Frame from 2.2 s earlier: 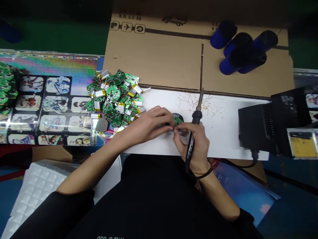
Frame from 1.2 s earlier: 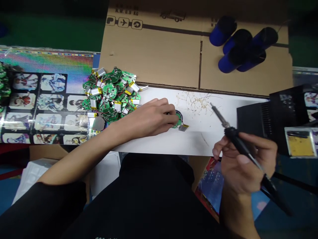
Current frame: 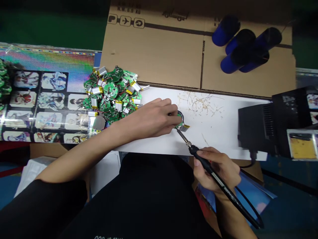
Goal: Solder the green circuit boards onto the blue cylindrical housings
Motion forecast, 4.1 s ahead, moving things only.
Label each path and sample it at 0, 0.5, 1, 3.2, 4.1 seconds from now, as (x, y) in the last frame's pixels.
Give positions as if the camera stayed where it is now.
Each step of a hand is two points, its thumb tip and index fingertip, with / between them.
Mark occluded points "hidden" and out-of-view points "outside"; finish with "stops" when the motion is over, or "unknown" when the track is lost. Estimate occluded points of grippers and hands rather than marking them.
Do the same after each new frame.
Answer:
black soldering iron: (206, 165) (208, 166) (242, 162) (217, 144) (233, 133)
blue cylindrical housing: (179, 118) (179, 118) (180, 118) (87, 23) outside
round green circuit board with battery: (180, 122) (179, 123) (180, 123) (89, 15) hidden
left hand: (174, 125)/(172, 125) (174, 125)/(173, 125) (174, 125)/(173, 126) (97, 30)/(76, 6) (164, 67)/(158, 46)
right hand: (193, 157)/(197, 152) (195, 159)/(199, 154) (232, 154)/(241, 152) (207, 138)/(215, 133) (195, 129)/(218, 124)

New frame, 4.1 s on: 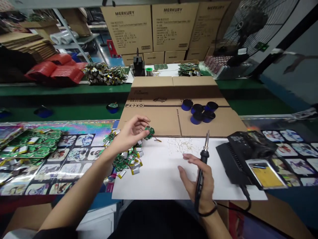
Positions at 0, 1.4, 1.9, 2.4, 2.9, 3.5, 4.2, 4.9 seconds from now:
black soldering iron: (202, 167) (222, 171) (197, 168) (178, 167) (182, 160) (181, 161) (181, 161) (177, 163)
blue cylindrical housing: (197, 118) (171, 148) (163, 162) stops
round green circuit board with battery: (149, 132) (198, 159) (178, 162) (164, 164) stops
left hand: (151, 132)/(149, 122) (176, 157)/(171, 144) (163, 159)/(162, 152) (159, 159)/(157, 160) (163, 163)/(163, 164) (163, 163)/(163, 165) (164, 168)/(165, 168) (161, 166)/(161, 168)
right hand: (180, 167)/(189, 161) (197, 169)/(208, 162) (177, 172)/(184, 164) (167, 170)/(166, 163) (168, 165)/(169, 159) (166, 164)/(169, 159) (168, 166)/(167, 158) (166, 167)/(165, 160)

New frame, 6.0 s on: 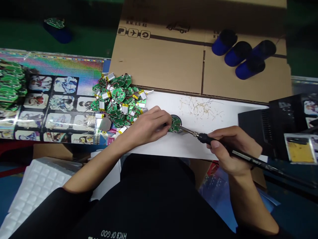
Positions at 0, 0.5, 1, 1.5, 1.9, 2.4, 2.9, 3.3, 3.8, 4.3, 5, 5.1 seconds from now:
black soldering iron: (221, 145) (215, 144) (214, 144) (213, 145) (216, 145) (216, 134) (198, 131) (197, 127) (201, 126) (249, 165) (208, 165) (207, 166)
left hand: (169, 125)/(170, 128) (170, 125)/(170, 128) (170, 125)/(170, 128) (170, 125)/(170, 128) (170, 125)/(170, 128) (170, 125)/(170, 128) (171, 127)/(172, 128) (173, 128)/(174, 129) (175, 125)/(173, 126) (172, 121)/(173, 126) stops
right hand: (206, 139)/(209, 136) (201, 139)/(202, 137) (200, 140)/(202, 138) (200, 140)/(201, 139) (202, 139)/(204, 137) (204, 131)/(213, 120) (176, 136)/(183, 127) (179, 131)/(182, 123) (182, 132)/(185, 123) (235, 156)/(236, 151) (195, 156)/(199, 152) (195, 156)/(198, 152)

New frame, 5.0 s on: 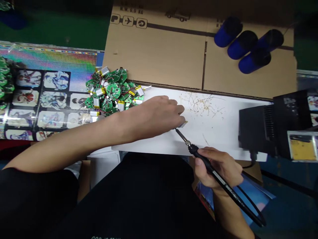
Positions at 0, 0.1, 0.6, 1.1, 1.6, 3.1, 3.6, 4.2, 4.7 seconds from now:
black soldering iron: (208, 165) (207, 165) (206, 167) (216, 173) (222, 174) (219, 152) (223, 149) (228, 145) (230, 142)
blue cylindrical housing: hidden hidden hidden hidden hidden (78, 0) outside stops
round green circuit board with battery: hidden hidden hidden hidden (180, 125) outside outside stops
blue cylindrical housing: (228, 33) (228, 33) (228, 33) (228, 33) (228, 33) (228, 33) (229, 28) (187, 104) (181, 118)
left hand: (171, 118)/(172, 124) (172, 118)/(173, 124) (171, 118)/(172, 125) (172, 118)/(173, 124) (171, 121)/(173, 124) (101, 24)/(90, 14) (212, 48)/(226, 22) (179, 115)/(177, 107) (125, 77)/(123, 67)
right hand: (195, 155)/(199, 151) (194, 154)/(198, 151) (191, 156)/(194, 152) (204, 163)/(207, 159) (208, 163)/(212, 159) (205, 149)/(199, 146) unknown

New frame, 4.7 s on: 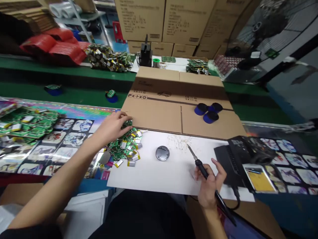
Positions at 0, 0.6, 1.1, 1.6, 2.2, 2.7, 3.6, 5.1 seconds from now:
black soldering iron: (205, 175) (200, 179) (197, 178) (209, 176) (198, 165) (200, 168) (199, 165) (204, 167)
blue cylindrical housing: (162, 153) (162, 153) (162, 153) (162, 153) (162, 153) hidden hidden (169, 159)
round green circuit board with battery: (127, 124) (128, 115) (138, 129) (164, 152) (173, 154) (173, 155) (175, 157) (186, 160)
left hand: (132, 126)/(132, 119) (129, 112)/(125, 106) (139, 123)/(139, 120) (166, 145)/(164, 144) (173, 150)/(172, 146) (171, 154)/(177, 148) (176, 158)/(168, 153) (165, 170)/(172, 159)
right hand: (211, 173)/(209, 161) (192, 174)/(194, 166) (190, 173)/(192, 165) (209, 176)/(201, 162) (178, 162)/(188, 158) (179, 168)/(187, 164) (175, 166)/(189, 156) (183, 169)/(193, 160)

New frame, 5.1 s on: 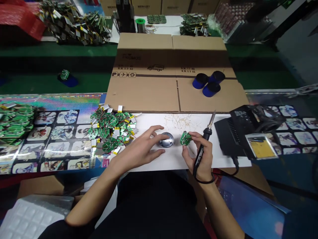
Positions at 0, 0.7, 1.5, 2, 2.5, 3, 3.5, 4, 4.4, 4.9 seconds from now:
black soldering iron: (204, 143) (195, 147) (186, 144) (184, 140) (185, 139) (182, 142) (206, 145) (203, 160) (198, 160) (197, 161)
round green circuit board with battery: (185, 139) (178, 144) (166, 142) stops
left hand: (164, 151)/(170, 139) (163, 143)/(166, 145) (164, 140)/(164, 140) (165, 141)/(166, 142) (166, 143)/(166, 142) (164, 142)/(163, 144) (162, 143)/(164, 145) stops
right hand: (183, 148)/(192, 138) (178, 152)/(184, 143) (172, 147)/(172, 141) (169, 142)/(171, 138) (168, 142)/(174, 136) (169, 146)/(171, 141) (206, 145)/(203, 135) (193, 154)/(194, 153) (189, 156)/(188, 155) (187, 156)/(188, 157)

